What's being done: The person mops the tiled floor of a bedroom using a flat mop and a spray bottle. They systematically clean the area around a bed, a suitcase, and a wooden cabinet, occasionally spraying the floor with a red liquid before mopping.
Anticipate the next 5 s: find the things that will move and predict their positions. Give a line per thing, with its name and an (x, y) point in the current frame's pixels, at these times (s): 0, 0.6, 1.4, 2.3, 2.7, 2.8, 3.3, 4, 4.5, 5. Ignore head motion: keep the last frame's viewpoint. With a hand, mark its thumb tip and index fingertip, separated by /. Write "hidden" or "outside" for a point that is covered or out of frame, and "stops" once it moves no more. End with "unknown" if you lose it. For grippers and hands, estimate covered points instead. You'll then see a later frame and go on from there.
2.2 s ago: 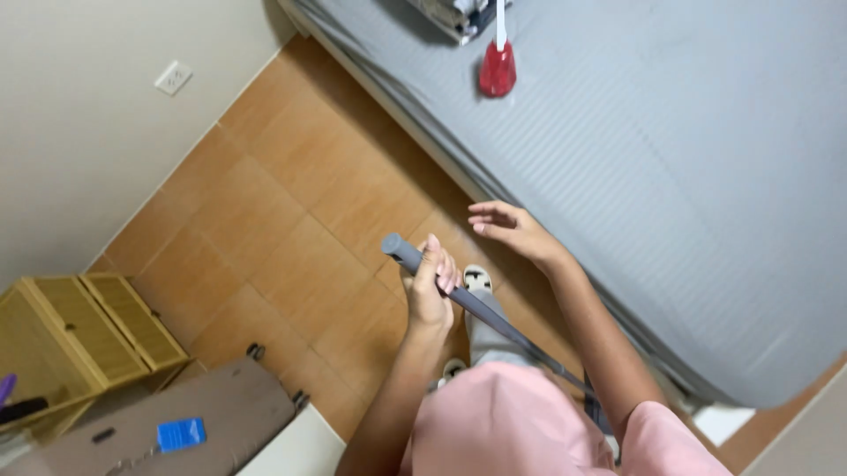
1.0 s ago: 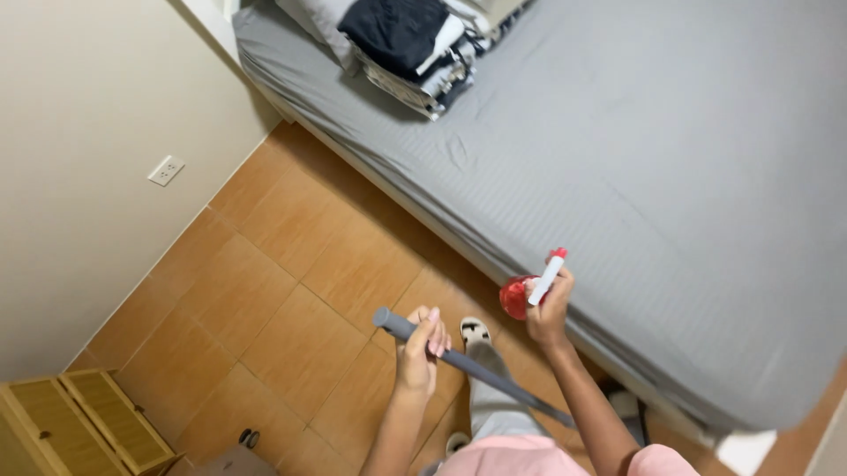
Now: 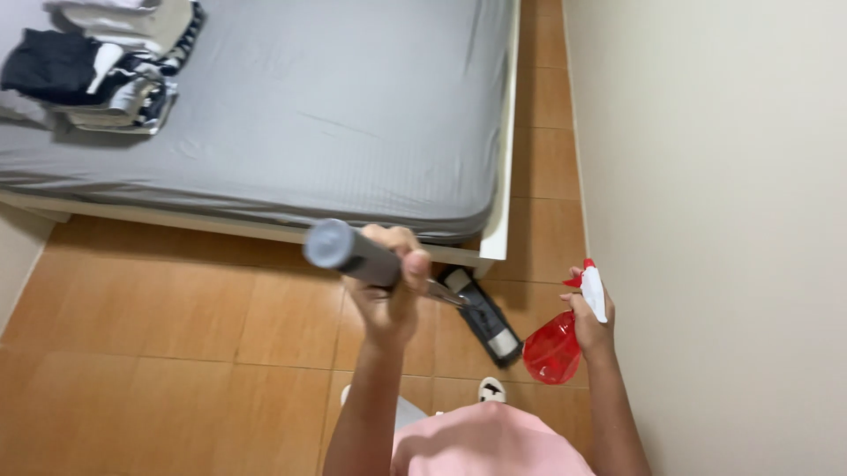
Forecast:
gray flat mop: (437, 291) (622, 300) (637, 339) (652, 354) (658, 355) (658, 354) (665, 348) (636, 312) (679, 313) (621, 273)
red spray bottle: (559, 340) (652, 380) (655, 376) (664, 431) (657, 439) (655, 440) (654, 459) (630, 429) (613, 408) (590, 376)
left hand: (420, 257)/(402, 266) (613, 258)/(577, 266) (628, 314)/(583, 314) (647, 332)/(599, 331) (653, 332)/(607, 331) (653, 330)/(608, 331) (663, 328)/(614, 326) (689, 302)/(649, 301) (733, 305)/(705, 303) (673, 269)/(628, 287)
right hand: (575, 300)/(573, 274) (629, 330)/(626, 326) (640, 334)/(636, 325) (657, 380)/(657, 374) (645, 382)/(645, 377) (639, 388)/(638, 380) (642, 409)/(641, 405) (619, 386)/(619, 382) (603, 369)/(602, 355) (587, 344)/(589, 332)

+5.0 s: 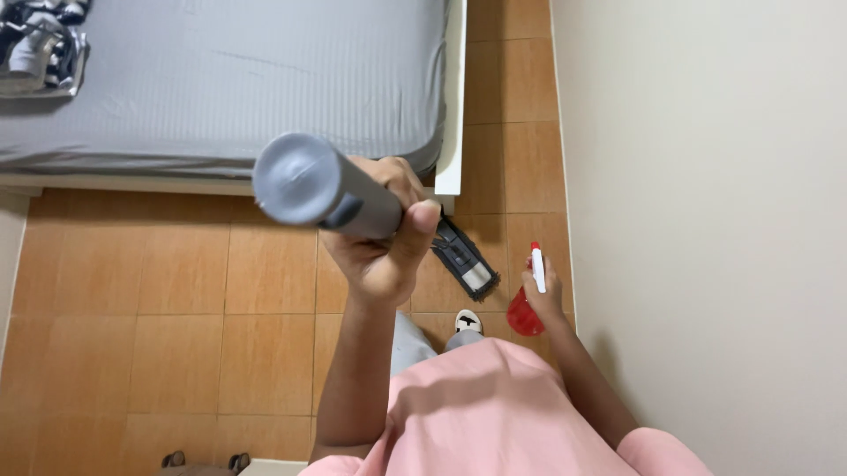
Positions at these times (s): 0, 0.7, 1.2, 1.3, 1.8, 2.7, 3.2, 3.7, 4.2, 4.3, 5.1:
gray flat mop: (384, 214) (128, 137) (117, 155) (117, 146) (149, 156) (468, 355) (521, 391) (553, 344) (535, 150) (541, 143) (541, 114)
red spray bottle: (527, 304) (370, 131) (380, 102) stops
left hand: (437, 205)/(405, 228) (32, 136)/(48, 147) outside/(6, 178) outside/(7, 170) (42, 148)/(52, 163) outside outside outside (548, 268)/(554, 266) (536, 256)/(543, 242) (538, 204)/(547, 199)
right hand: (526, 273)/(530, 260) (369, 111)/(387, 107) (373, 92)/(386, 86) (377, 97)/(394, 81) (349, 191)/(344, 197) (481, 293)/(481, 296) (509, 312)/(503, 317) (530, 308)/(530, 321) (531, 216)/(533, 194) (529, 221)/(532, 198) (504, 153)/(509, 156)

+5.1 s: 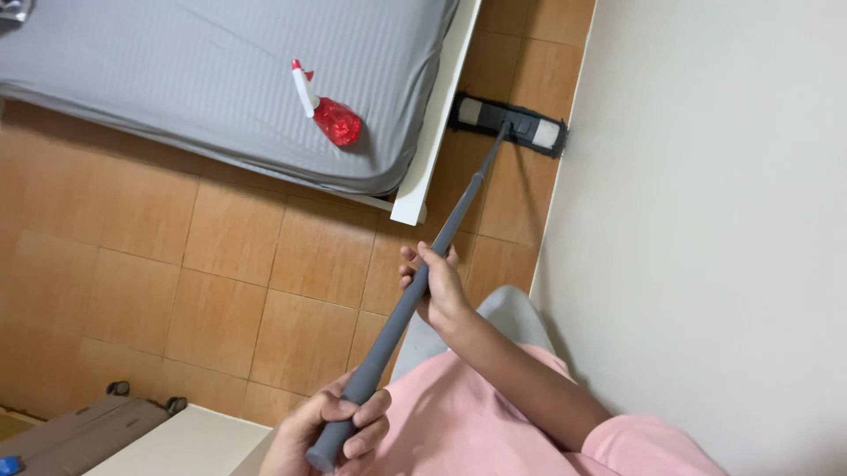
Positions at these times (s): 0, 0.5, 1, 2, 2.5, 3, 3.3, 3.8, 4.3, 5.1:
gray flat mop: (450, 227) (553, 25) (529, 8) outside (514, 1) (508, 30) outside outside outside outside
left hand: (355, 390)/(392, 361) (553, 131)/(532, 128) (490, 132)/(494, 126) outside (427, 143)/(440, 147) (422, 245)/(423, 213) (479, 34)/(466, 7) outside outside outside
right hand: (423, 237)/(431, 238) (543, 73)/(557, 69) (489, 73)/(495, 93) outside (462, 62)/(475, 72) (470, 41)/(476, 58) outside outside outside outside

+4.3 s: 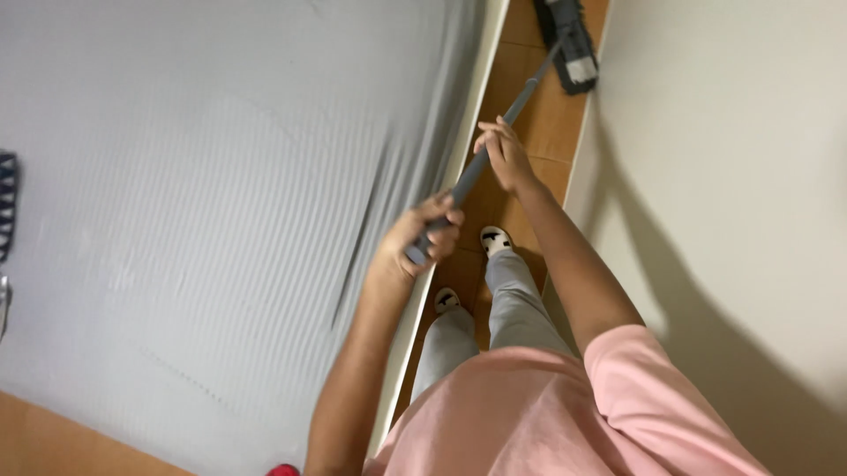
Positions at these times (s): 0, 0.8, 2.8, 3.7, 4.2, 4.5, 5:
gray flat mop: (513, 111) (412, 152) (546, 0) (400, 354) outside outside outside
left hand: (446, 205)/(450, 200) (115, 153)/(353, 157) (670, 392)/(608, 352) outside outside outside outside
right hand: (489, 136)/(480, 135) (450, 123)/(436, 165) outside/(511, 2) (415, 260)/(418, 253) (398, 429)/(391, 421) (394, 403)/(407, 391) (388, 473)/(398, 465)

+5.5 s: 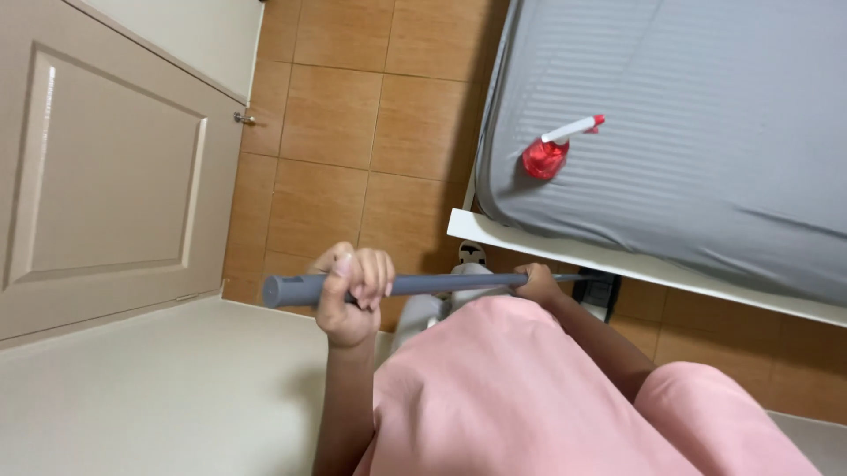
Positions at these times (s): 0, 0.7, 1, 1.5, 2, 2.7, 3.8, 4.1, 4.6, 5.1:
gray flat mop: (476, 280) (371, 257) (273, 237) (272, 155) (235, 102) (308, 68) outside outside outside outside
left hand: (336, 261)/(347, 291) (163, 216)/(172, 238) outside outside/(2, 21) outside outside unknown
right hand: (512, 290)/(519, 292) (443, 259)/(452, 259) (360, 248)/(366, 256) (358, 199)/(362, 210) (323, 174)/(320, 185) (363, 164)/(357, 169) outside (328, 47)/(331, 45) outside outside

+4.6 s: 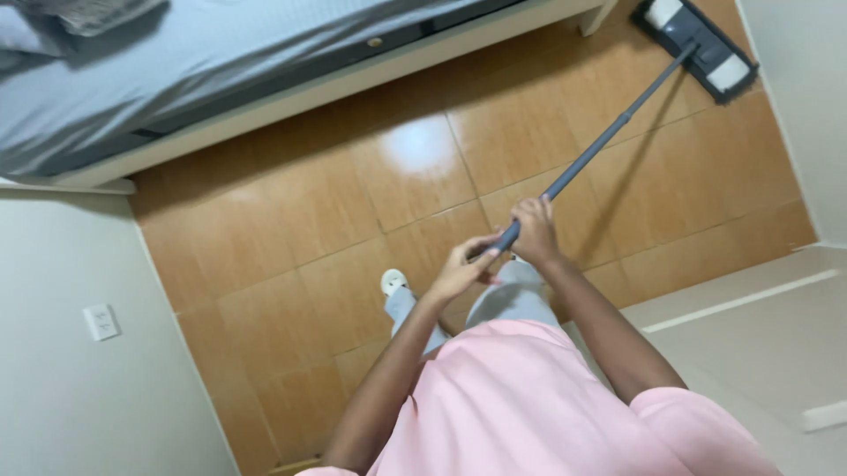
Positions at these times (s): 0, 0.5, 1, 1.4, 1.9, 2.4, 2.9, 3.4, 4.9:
gray flat mop: (589, 152) (326, 324) (355, 286) (566, 200) (661, 186) (534, 268) (715, 243) (774, 247) (785, 237)
left hand: (495, 250)/(494, 241) outside/(162, 461) (157, 444)/(190, 381) (471, 297)/(480, 265) (574, 287)/(573, 242) (341, 321)/(379, 290) (592, 277)/(601, 261) (653, 281)/(660, 269) (659, 256)/(669, 250)
right hand: (495, 229)/(510, 220) (186, 459)/(182, 445) (196, 388)/(202, 375) (480, 251)/(481, 256) (591, 225)/(591, 229) (388, 263)/(404, 284) (609, 237)/(611, 259) (643, 242)/(652, 267) (665, 227)/(669, 250)

